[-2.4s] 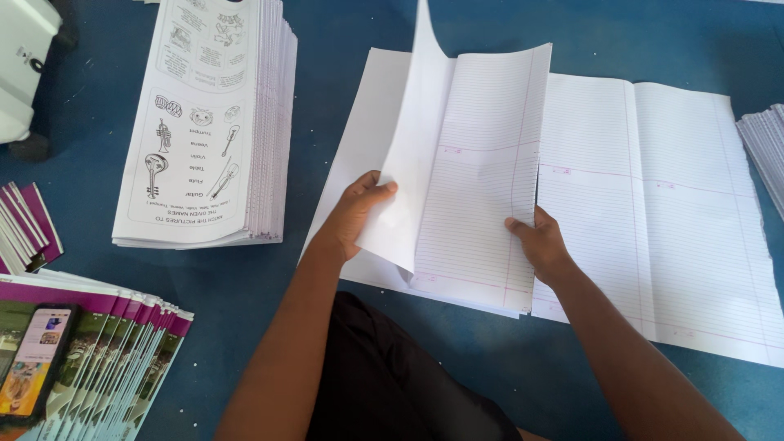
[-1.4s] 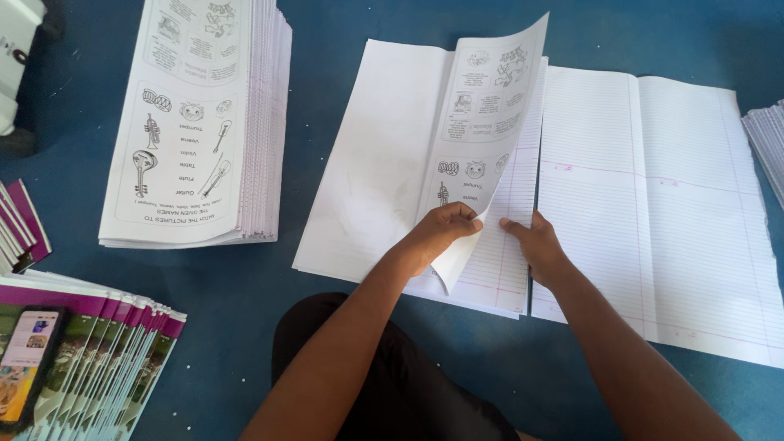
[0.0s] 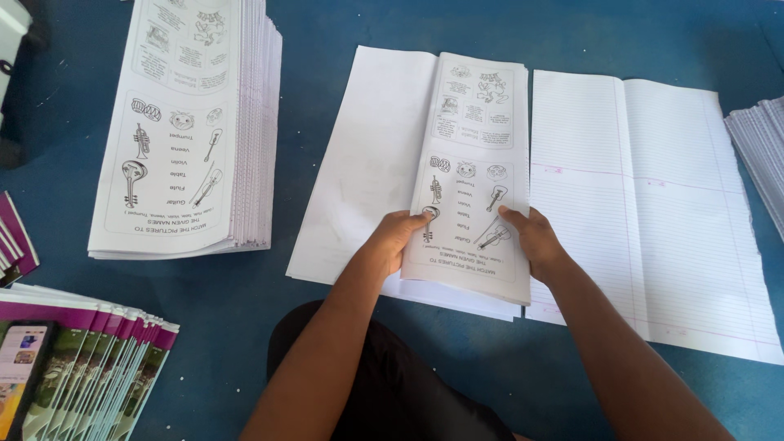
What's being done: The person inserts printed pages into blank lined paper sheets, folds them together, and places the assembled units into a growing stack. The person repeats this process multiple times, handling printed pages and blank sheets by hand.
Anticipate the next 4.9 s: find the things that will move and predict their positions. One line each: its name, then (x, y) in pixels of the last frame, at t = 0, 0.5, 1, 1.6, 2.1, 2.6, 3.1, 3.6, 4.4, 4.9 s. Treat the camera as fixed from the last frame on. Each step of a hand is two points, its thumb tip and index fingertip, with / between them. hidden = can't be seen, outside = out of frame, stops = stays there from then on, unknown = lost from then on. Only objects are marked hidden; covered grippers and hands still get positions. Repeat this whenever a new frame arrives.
printed picture sheet: (473, 178) (476, 170) (479, 178) (485, 158) (511, 94) (546, 67) (545, 50) (553, 61) (541, 56) (523, 76)
left hand: (428, 214)/(433, 220) (433, 208)/(440, 215) (441, 224)/(441, 230) (431, 187)/(442, 186) (457, 77)/(461, 74) (470, 90)/(479, 86) (455, 148)/(457, 134) (446, 189)/(453, 179) (437, 205)/(440, 190) (433, 201)/(436, 196)
right hand: (502, 208)/(499, 210) (522, 202)/(506, 210) (507, 225)/(507, 227) (523, 221)/(518, 205) (548, 195)/(547, 172) (584, 104)/(598, 75) (565, 128)/(582, 88) (550, 161)/(552, 143) (522, 204)/(521, 192) (521, 207)/(520, 200)

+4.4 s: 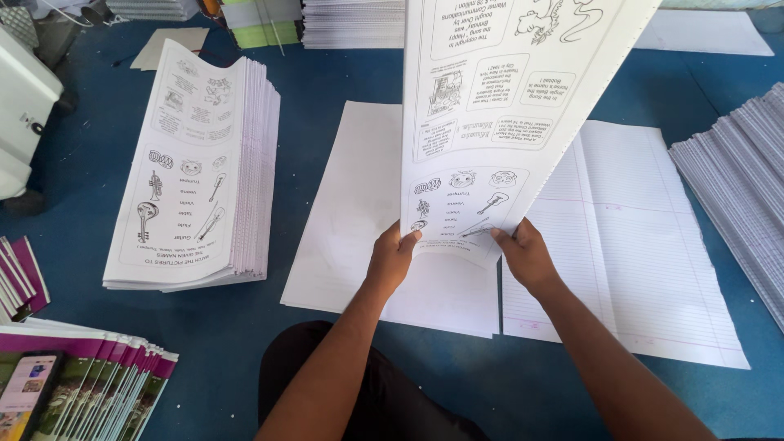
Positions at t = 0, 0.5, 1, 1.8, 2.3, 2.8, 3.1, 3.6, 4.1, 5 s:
printed picture sheet: (496, 104) (482, 120) (455, 179) (448, 200) (446, 196) (402, 158) (333, 123) (203, 130) (174, 154) (191, 164)
left hand: (417, 233)/(420, 220) (413, 230)/(416, 226) (411, 248)/(412, 244) (412, 247)/(417, 257) (411, 243)/(411, 252) (364, 208)/(364, 214) (298, 181)/(301, 190) (174, 189)/(185, 192) (145, 204)/(145, 212) (159, 212)/(147, 217)
right hand: (494, 230)/(493, 220) (492, 232)/(492, 226) (479, 252)/(479, 252) (478, 253)/(483, 248) (477, 257)/(478, 247) (437, 221)/(440, 204) (381, 193)/(382, 173) (263, 193)/(267, 174) (229, 205)/(238, 187) (251, 217)/(266, 215)

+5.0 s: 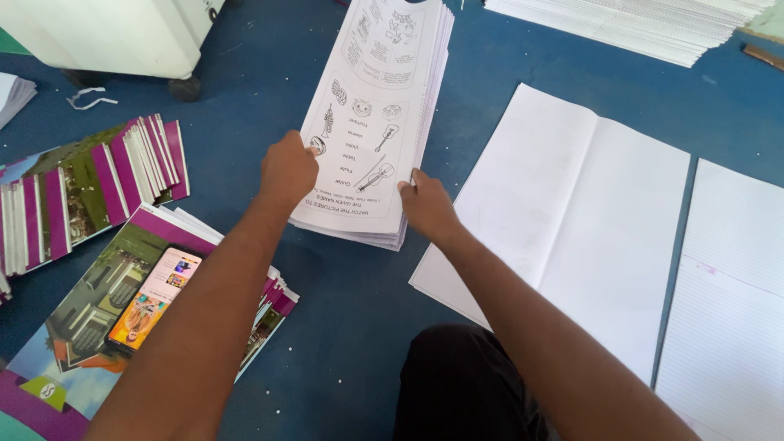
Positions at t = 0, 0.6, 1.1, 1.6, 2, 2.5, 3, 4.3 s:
single lined sheet: (733, 292) (733, 292) (733, 292) (733, 292) (733, 292) (733, 292) (733, 292) (739, 319)
left hand: (318, 145)/(302, 146) (312, 149)/(297, 147) (328, 143)/(309, 111) (502, 201)/(501, 170) (599, 294)/(582, 267) (648, 360)/(624, 339) (650, 366)/(634, 343) (673, 348)/(640, 363)
right hand: (401, 182)/(410, 183) (389, 191)/(416, 170) (426, 188)/(446, 182) (533, 251)/(546, 238) (638, 320)/(646, 304) (655, 404)/(666, 378) (643, 403)/(661, 398) (682, 397)/(690, 393)

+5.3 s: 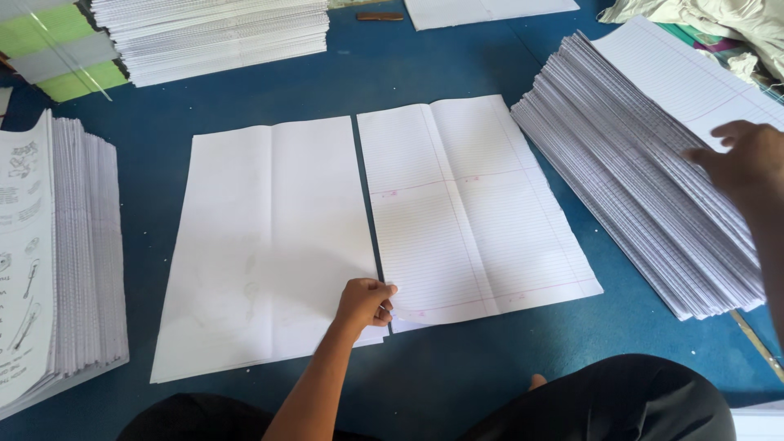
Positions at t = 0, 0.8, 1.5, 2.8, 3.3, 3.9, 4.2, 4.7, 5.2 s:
single lined sheet: (463, 208) (463, 208) (462, 209) (464, 207) (463, 209) (439, 215) stops
folded lined paper bundle: (698, 92) (694, 93) (697, 98) (650, 91) (564, 151) (517, 189) (511, 190) (511, 193) (514, 197)
right hand: (674, 150)/(713, 129) (700, 141)/(702, 152) (711, 125)/(710, 142) (689, 136)/(695, 130) (581, 132)/(593, 110) (538, 183)/(550, 167) (533, 184)/(542, 175) (533, 184)/(540, 177) (532, 189)/(559, 168)

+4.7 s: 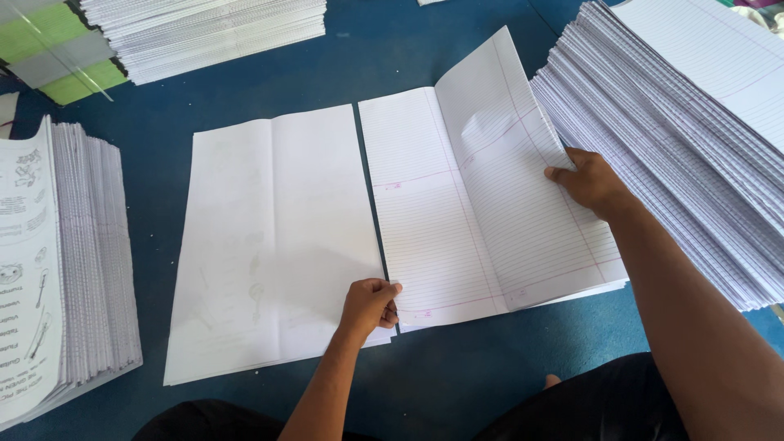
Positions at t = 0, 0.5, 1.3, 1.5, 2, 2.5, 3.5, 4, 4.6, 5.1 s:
single lined sheet: (443, 206) (444, 205) (446, 195) (459, 190) (492, 176) (504, 191) (469, 205) (468, 202) (462, 209) (419, 194)
folded lined paper bundle: (523, 181) (526, 185) (526, 190) (528, 189) (546, 189) (566, 222) (476, 204) (475, 201) (465, 208) (423, 193)
left hand: (399, 286)/(396, 299) (399, 286)/(398, 298) (455, 241)/(458, 246) (472, 235)/(472, 242) (530, 234)/(533, 246) (549, 250)/(544, 261) (437, 275)/(443, 272) (434, 273)/(439, 271) (427, 279)/(431, 277) (330, 264)/(332, 261)
right hand: (547, 171)/(555, 162) (546, 176)/(576, 151) (552, 187)/(571, 180) (553, 187)/(576, 171) (551, 184)/(565, 179) (551, 164)/(549, 185) (496, 213)/(505, 212) (498, 220)/(517, 232) (493, 238)/(500, 227) (455, 233)/(461, 225)

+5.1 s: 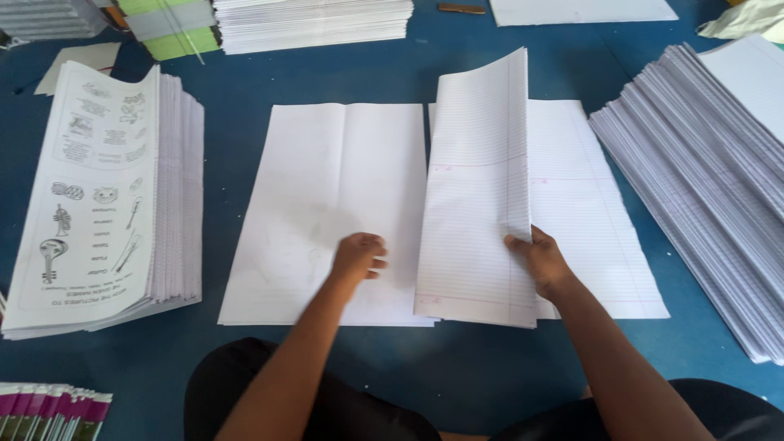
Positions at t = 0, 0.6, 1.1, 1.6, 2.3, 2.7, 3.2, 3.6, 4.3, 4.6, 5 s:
single lined sheet: (478, 196) (460, 214) (463, 217) (461, 217) (455, 210) (413, 206) (390, 205) (387, 204) (412, 206) (417, 221) hidden
folded lined paper bundle: (483, 196) (466, 214) (468, 216) (465, 216) (459, 210) (415, 206) (390, 205) (387, 204) (412, 206) (417, 221) hidden
printed picture sheet: (337, 208) (337, 208) (337, 209) (337, 211) (332, 213) (315, 209) (303, 200) (306, 195) (353, 194) (366, 186) (388, 206)
left hand: (383, 244)/(384, 243) (259, 269)/(241, 261) (250, 267)/(239, 264) (267, 261)/(254, 266) (278, 239)/(275, 246) (275, 236)/(283, 232) (277, 235)/(296, 221) (280, 235)/(300, 218) (357, 240)/(359, 244) (373, 244)/(375, 251) (359, 227)/(382, 252)
right hand: (508, 238)/(511, 232) (492, 255)/(497, 249) (493, 255)/(497, 250) (493, 255)/(498, 251) (490, 246)/(494, 243) (445, 239)/(449, 234) (420, 240)/(421, 235) (418, 236)/(418, 233) (416, 242)/(421, 236) (418, 243)/(421, 238) (428, 216)/(419, 230)

